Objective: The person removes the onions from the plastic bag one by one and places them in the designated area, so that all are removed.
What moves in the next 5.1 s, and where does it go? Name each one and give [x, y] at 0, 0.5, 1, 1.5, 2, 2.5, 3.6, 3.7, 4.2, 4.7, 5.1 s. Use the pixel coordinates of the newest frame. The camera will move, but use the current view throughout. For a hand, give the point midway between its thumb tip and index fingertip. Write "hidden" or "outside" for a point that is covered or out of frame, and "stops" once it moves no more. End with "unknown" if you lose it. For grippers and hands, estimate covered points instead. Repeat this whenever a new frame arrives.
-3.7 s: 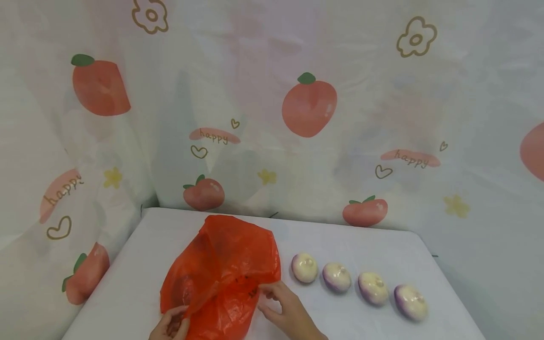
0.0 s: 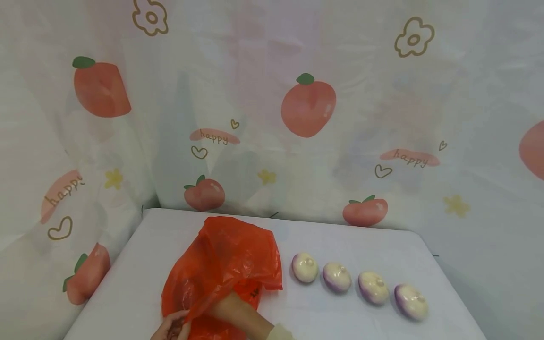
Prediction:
white and purple onion: hidden hidden hidden hidden [233, 285] [236, 286] [235, 298] [236, 298] [241, 300] [252, 302] [262, 302]
right hand: [207, 298] [209, 291] [211, 284] [221, 286] [232, 285] [238, 284] [241, 292] [242, 292] [250, 298] [261, 301] [271, 302]

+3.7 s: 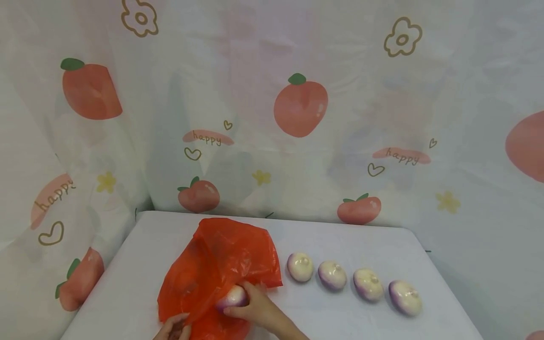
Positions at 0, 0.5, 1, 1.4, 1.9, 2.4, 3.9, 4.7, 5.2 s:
white and purple onion: [232, 298] [237, 301] [248, 302] [258, 302] [271, 304] [284, 306] [296, 310] [292, 313] [292, 313]
right hand: [237, 292] [246, 298] [256, 301] [267, 302] [280, 302] [293, 305] [309, 310] [304, 296] [295, 281]

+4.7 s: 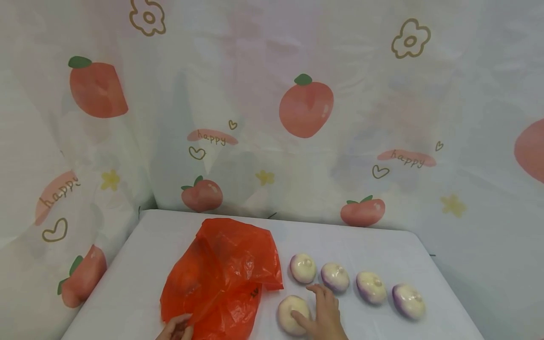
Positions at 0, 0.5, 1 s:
right hand: [307, 299] [298, 283] [263, 294]

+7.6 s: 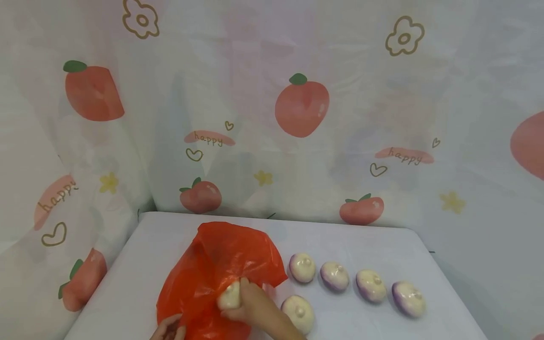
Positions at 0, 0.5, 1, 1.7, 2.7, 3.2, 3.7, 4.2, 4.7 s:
white and purple onion: [232, 297] [226, 301] [218, 306] [222, 300] [233, 292] [257, 280] [287, 274] [306, 278] [325, 290]
left hand: [193, 319] [191, 320] [186, 318] [184, 314] stops

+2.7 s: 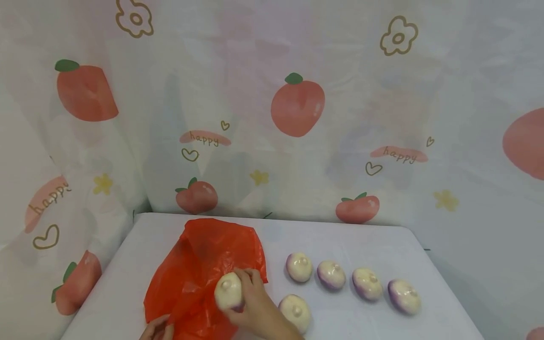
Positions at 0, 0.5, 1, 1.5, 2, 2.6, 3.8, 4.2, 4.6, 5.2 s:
white and purple onion: [230, 293] [254, 280] [284, 274] [303, 278] [321, 289] [332, 301] hidden [327, 317] stops
right hand: [239, 286] [263, 275] [293, 270] [314, 275] [332, 283] [340, 296] unknown

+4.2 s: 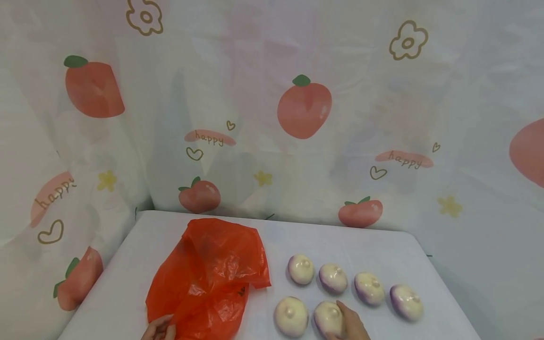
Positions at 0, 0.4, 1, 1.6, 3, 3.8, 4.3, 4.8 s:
right hand: [341, 317] [341, 318] [342, 309] [338, 293] [287, 282] [261, 289] [243, 292] [229, 295]

